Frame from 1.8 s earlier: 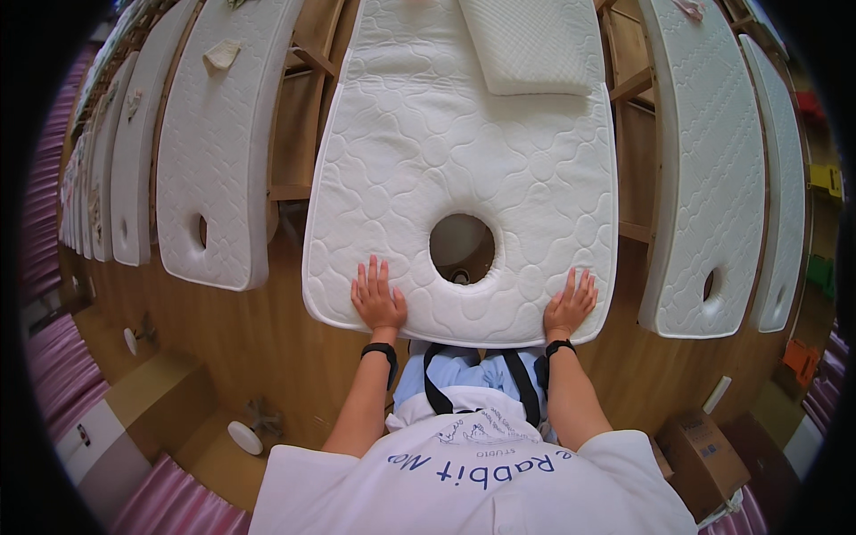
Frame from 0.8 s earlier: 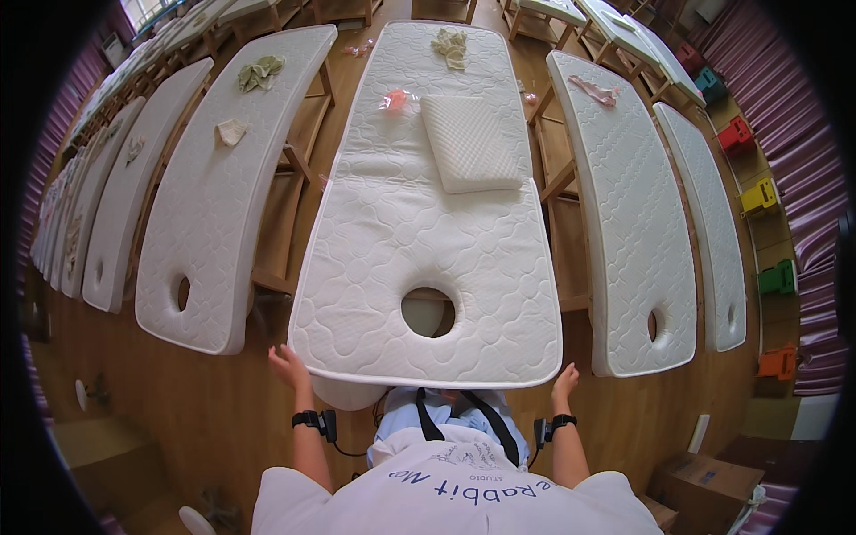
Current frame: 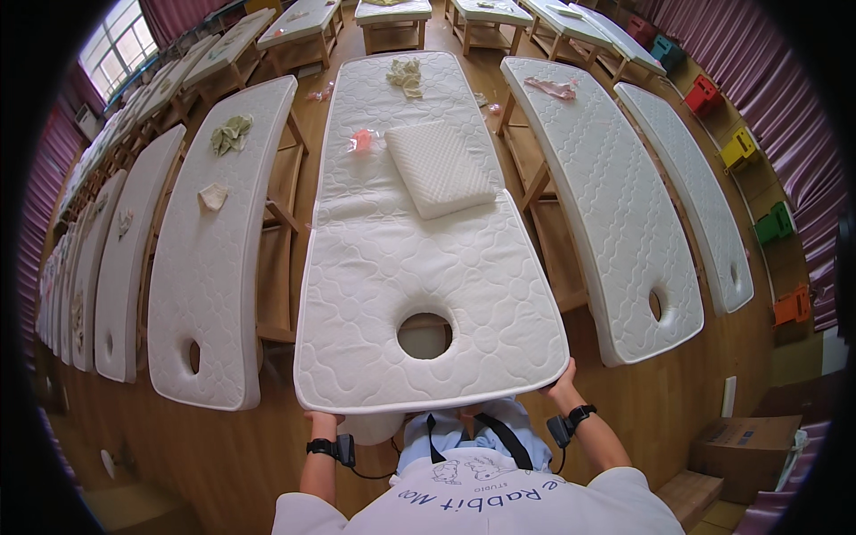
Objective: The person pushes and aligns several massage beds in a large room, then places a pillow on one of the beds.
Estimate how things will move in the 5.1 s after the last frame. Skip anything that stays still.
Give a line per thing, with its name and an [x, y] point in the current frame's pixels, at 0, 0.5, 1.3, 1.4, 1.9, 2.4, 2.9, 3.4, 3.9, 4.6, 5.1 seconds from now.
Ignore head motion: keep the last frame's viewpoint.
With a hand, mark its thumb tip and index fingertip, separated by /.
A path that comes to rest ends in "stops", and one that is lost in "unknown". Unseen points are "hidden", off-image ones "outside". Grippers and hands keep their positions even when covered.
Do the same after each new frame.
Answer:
white massage bed with hinged head section: [417, 230] [411, 220] [403, 219] [409, 216] [411, 223] [410, 227] [400, 255] [400, 255] [400, 255] [400, 255] [394, 236]
left hand: [308, 405]/[321, 396] [309, 405]/[324, 397] [302, 406]/[318, 396] [299, 396]/[304, 395] [373, 406]/[351, 362] [370, 393]/[350, 361] [377, 399]/[362, 390] [423, 491]/[418, 486] [363, 509]/[361, 505] [328, 482]/[327, 477] [296, 385]/[313, 390]
right hand: [567, 354]/[545, 347] [569, 356]/[545, 347] [561, 359]/[539, 350] [563, 357]/[550, 353] [511, 384]/[520, 342] [511, 372]/[524, 331] [513, 368]/[518, 337] [497, 395]/[488, 363] [443, 387]/[432, 349] [429, 398]/[433, 360] [433, 398]/[433, 362]

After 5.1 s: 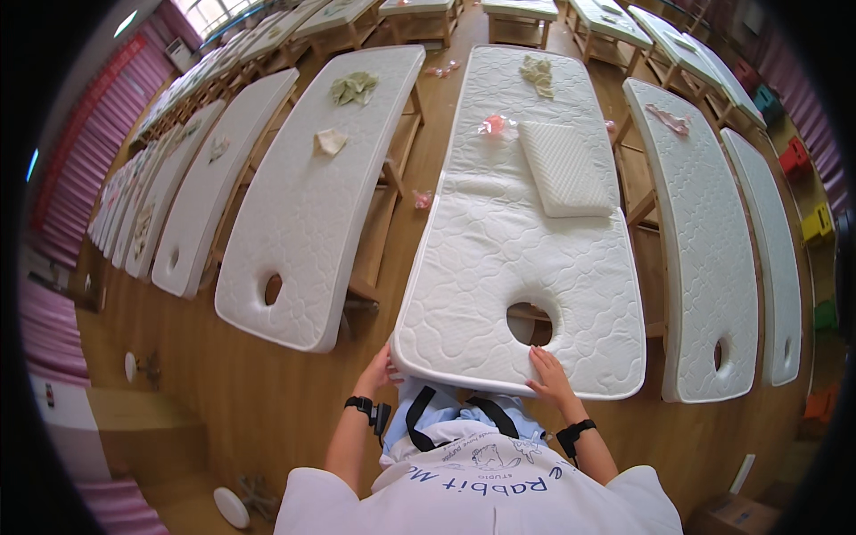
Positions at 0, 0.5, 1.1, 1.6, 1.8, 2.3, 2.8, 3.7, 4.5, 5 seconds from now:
white massage bed with hinged head section: [524, 225] [529, 225] [527, 226] [522, 221] [524, 213] [536, 222] [536, 225] [541, 228] [533, 236] [530, 254]
left hand: [389, 340]/[402, 349] [410, 342]/[429, 348] [408, 346]/[427, 352] [398, 329]/[420, 335] [390, 328]/[407, 337] [413, 344]/[428, 354] [409, 343]/[429, 350] [412, 339]/[431, 344] [439, 345]/[434, 319] [428, 347]/[429, 323]
right hand: [523, 385]/[533, 351] [514, 338]/[525, 348] [515, 328]/[518, 339] [506, 330]/[514, 336] [502, 318]/[509, 319] [527, 341]/[537, 343] [519, 336]/[530, 337] [520, 340]/[534, 352] [556, 369]/[566, 348] [554, 372]/[559, 352]

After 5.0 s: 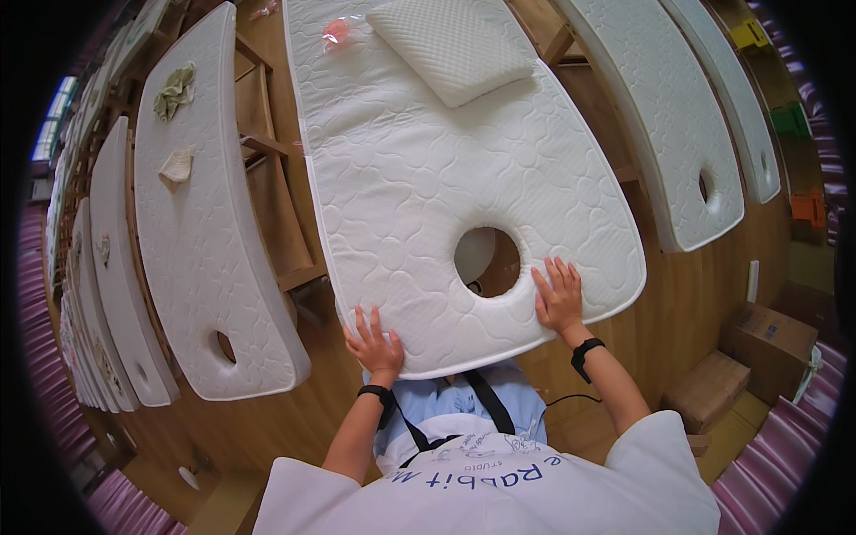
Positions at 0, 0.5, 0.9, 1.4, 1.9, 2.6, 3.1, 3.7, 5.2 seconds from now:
white massage bed with hinged head section: [444, 144] [444, 144] [444, 144] [444, 144] [444, 144] [444, 144] [444, 144] [444, 144] [417, 133]
left hand: [390, 333]/[375, 309] [386, 334]/[372, 310] [384, 331]/[370, 309] [389, 326]/[373, 305] [390, 363]/[386, 355] [429, 342]/[433, 337] [422, 343]/[426, 338] [392, 356]/[397, 345] [345, 353]/[358, 338]
right hand: [540, 296]/[537, 271] [599, 260]/[611, 239] [610, 251]/[624, 231] [607, 251]/[613, 230] [616, 250]/[619, 229] [618, 251]/[622, 230] [617, 253]/[620, 232] [614, 253]/[618, 233] [618, 274]/[600, 263]

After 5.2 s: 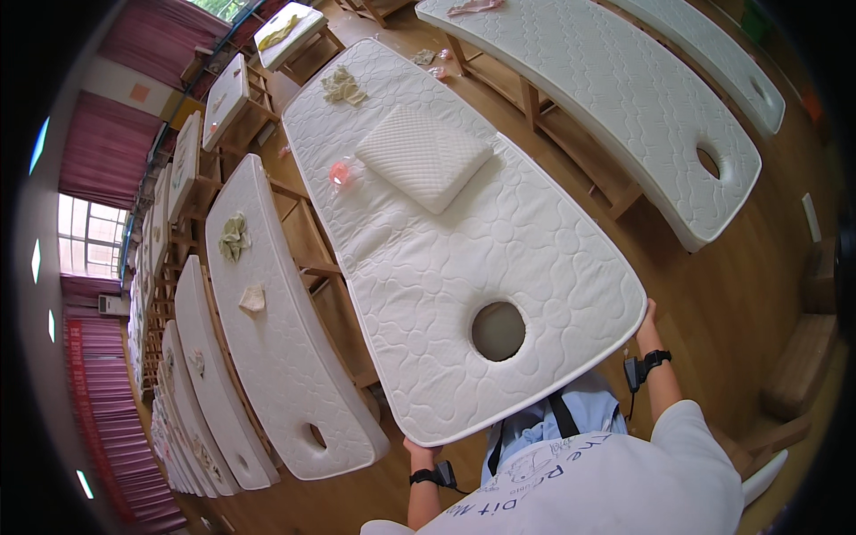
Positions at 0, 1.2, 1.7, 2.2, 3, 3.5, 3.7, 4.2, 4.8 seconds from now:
white massage bed with hinged head section: [435, 234] [432, 252] [422, 287] [397, 309] [396, 311] [398, 298] [404, 277] [399, 250] [401, 245]
left hand: [408, 427]/[419, 413] [415, 412]/[399, 419] [422, 413]/[405, 421] [438, 423]/[446, 413] [443, 423]/[448, 426] [436, 415]/[450, 416] [438, 413]/[452, 413] [432, 412]/[445, 403] [429, 407]/[445, 397]
right hand: [645, 297]/[626, 293] [637, 275]/[650, 269] [619, 281]/[626, 265] [509, 306]/[517, 314] [523, 311]/[532, 320] [525, 333]/[538, 334] [524, 334]/[536, 330] [517, 325]/[528, 321] [520, 322]/[533, 319]

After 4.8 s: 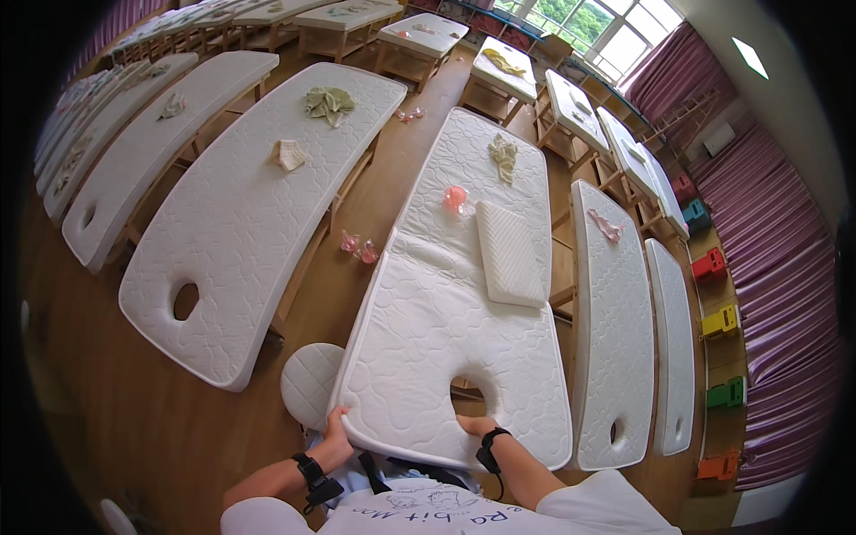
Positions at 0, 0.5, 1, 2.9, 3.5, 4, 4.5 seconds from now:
white massage bed with hinged head section: [465, 292] [465, 294] [465, 302] [470, 311] [471, 304] [467, 298] [485, 318]
left hand: [347, 404]/[357, 407] [344, 412]/[356, 414] [389, 436]/[391, 409] [292, 402]/[303, 405] [296, 403]/[305, 397] [289, 405]/[298, 399] [284, 389]/[292, 398]
right hand: [460, 410]/[460, 416] [452, 413]/[454, 422] [450, 445]/[455, 433] [545, 463]/[535, 458] [529, 464]/[518, 459] [531, 468]/[521, 463] [535, 465]/[527, 460]

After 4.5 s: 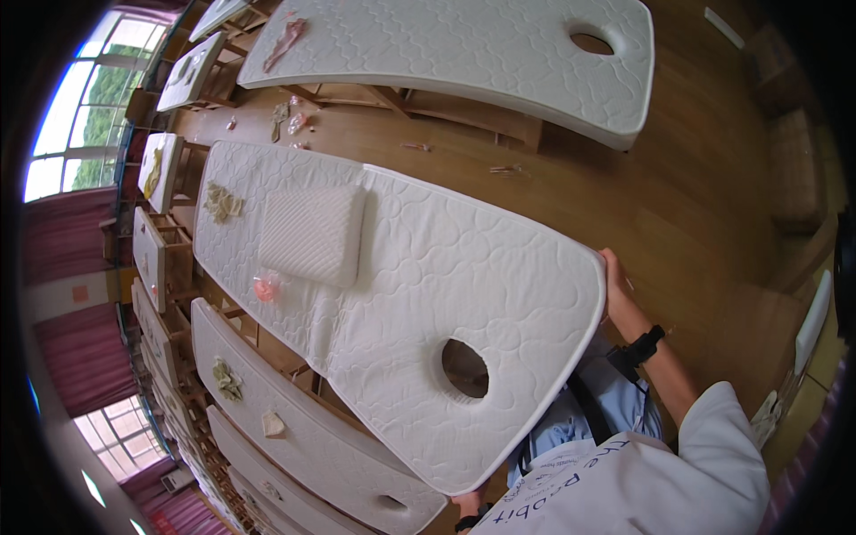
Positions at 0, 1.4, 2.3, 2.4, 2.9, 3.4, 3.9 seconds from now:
white massage bed with hinged head section: [374, 278] [396, 282] [397, 317] [388, 315] [382, 299] [379, 299] [405, 310]
left hand: [441, 475]/[455, 460] [435, 492]/[449, 479] [474, 476]/[467, 458] [476, 474]/[468, 456] [496, 456]/[497, 445] [483, 466]/[491, 456] [501, 475]/[500, 454]
right hand: [604, 250]/[592, 261] [599, 272]/[598, 287] [618, 189]/[609, 197] [619, 182]/[612, 191] [628, 134]/[636, 139] [630, 124]/[645, 127] [625, 176]/[619, 188]

